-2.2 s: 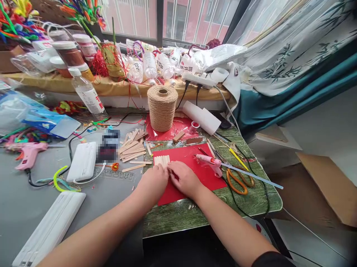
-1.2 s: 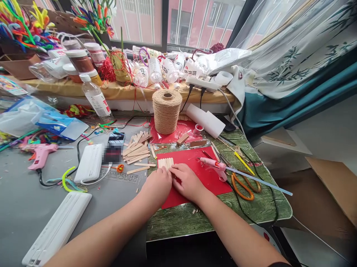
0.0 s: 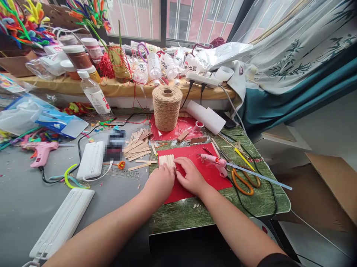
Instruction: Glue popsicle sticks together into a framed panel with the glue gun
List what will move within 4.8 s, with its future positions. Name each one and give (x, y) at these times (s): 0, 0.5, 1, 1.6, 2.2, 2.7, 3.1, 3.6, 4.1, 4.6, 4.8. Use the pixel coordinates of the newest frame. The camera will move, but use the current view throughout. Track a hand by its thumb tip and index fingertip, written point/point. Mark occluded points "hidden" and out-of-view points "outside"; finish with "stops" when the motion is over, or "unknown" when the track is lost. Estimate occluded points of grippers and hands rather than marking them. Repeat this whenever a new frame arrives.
single popsicle stick: hidden hidden hidden hidden (174, 155) (178, 162) (175, 162) hidden hidden hidden hidden
right hand: (178, 172)/(173, 162) (177, 172)/(169, 168) (176, 172)/(169, 168) (144, 151)/(146, 150) (177, 160)/(174, 154) (184, 171)/(178, 169) (183, 174)/(174, 170) (184, 174)/(175, 170) (182, 178)/(175, 172) stops

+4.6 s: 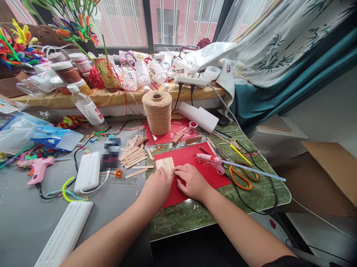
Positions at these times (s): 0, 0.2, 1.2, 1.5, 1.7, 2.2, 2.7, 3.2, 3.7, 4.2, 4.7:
left hand: (168, 183)/(173, 169) (167, 183)/(173, 169) (167, 184)/(172, 171) (168, 183)/(172, 171) (167, 184)/(172, 172) (167, 183)/(169, 173) (166, 183)/(168, 173) (163, 183)/(167, 172) (163, 182)/(165, 175) (163, 183)/(165, 174) (164, 181)/(169, 171)
right hand: (179, 180)/(173, 177) (180, 179)/(173, 177) (179, 178)/(173, 179) (179, 179)/(172, 178) (178, 176)/(172, 176) (178, 178)/(165, 172) (178, 178)/(165, 171) (179, 178)/(166, 171) (177, 178)/(166, 171) (176, 178)/(166, 171) (176, 175)/(168, 168)

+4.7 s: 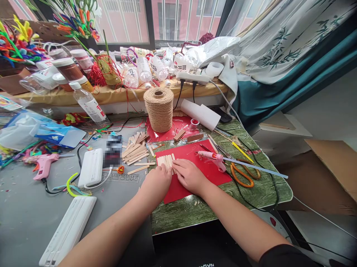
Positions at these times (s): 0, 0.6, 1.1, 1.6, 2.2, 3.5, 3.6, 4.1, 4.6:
left hand: (165, 178)/(170, 168) (165, 178)/(170, 167) (164, 178)/(168, 171) (163, 178)/(164, 176) (156, 178)/(162, 177) (168, 179)/(172, 168) (167, 178)/(172, 168) (168, 180)/(170, 168) (169, 181)/(171, 169)

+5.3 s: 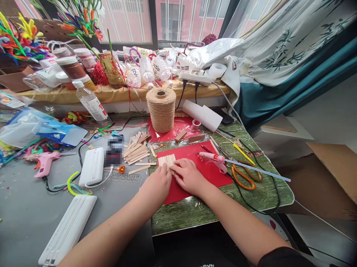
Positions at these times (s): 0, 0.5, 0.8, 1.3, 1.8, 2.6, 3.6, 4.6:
left hand: (167, 183)/(170, 175) (168, 184)/(173, 175) (169, 184)/(174, 172) (168, 185)/(174, 170) (168, 183)/(174, 170) (169, 183)/(172, 172) (170, 186)/(176, 170) (170, 187)/(175, 174)
right hand: (176, 174)/(170, 169) (176, 175)/(169, 168) (177, 175)/(169, 168) (176, 178)/(170, 167) (177, 178)/(170, 166) (176, 178)/(170, 168) (181, 174)/(173, 164) (172, 181)/(170, 168)

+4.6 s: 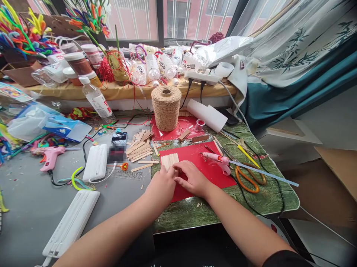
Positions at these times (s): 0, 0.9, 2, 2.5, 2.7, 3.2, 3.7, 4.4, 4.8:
pink hot glue gun with long glue stick: (221, 160) (221, 160) (196, 150) (176, 154) stops
right hand: (175, 180)/(173, 167) (229, 185)/(228, 188) (194, 159)/(188, 154) (173, 163)/(164, 157) (174, 163)/(167, 159) (173, 162)/(164, 158) stops

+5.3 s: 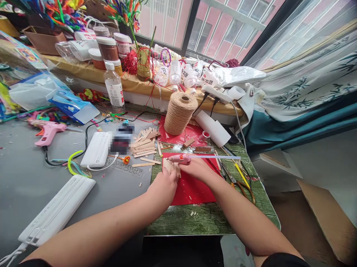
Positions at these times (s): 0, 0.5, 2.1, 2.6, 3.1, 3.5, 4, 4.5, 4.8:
pink hot glue gun with long glue stick: (183, 158) (181, 159) (187, 157) (217, 169) (221, 171) (218, 169) stops
right hand: (179, 165)/(170, 160) (177, 165)/(170, 162) (182, 163)/(175, 156) (208, 171)/(205, 164) (215, 177)/(218, 169) (187, 195)/(182, 184) (174, 178)/(167, 168) stops

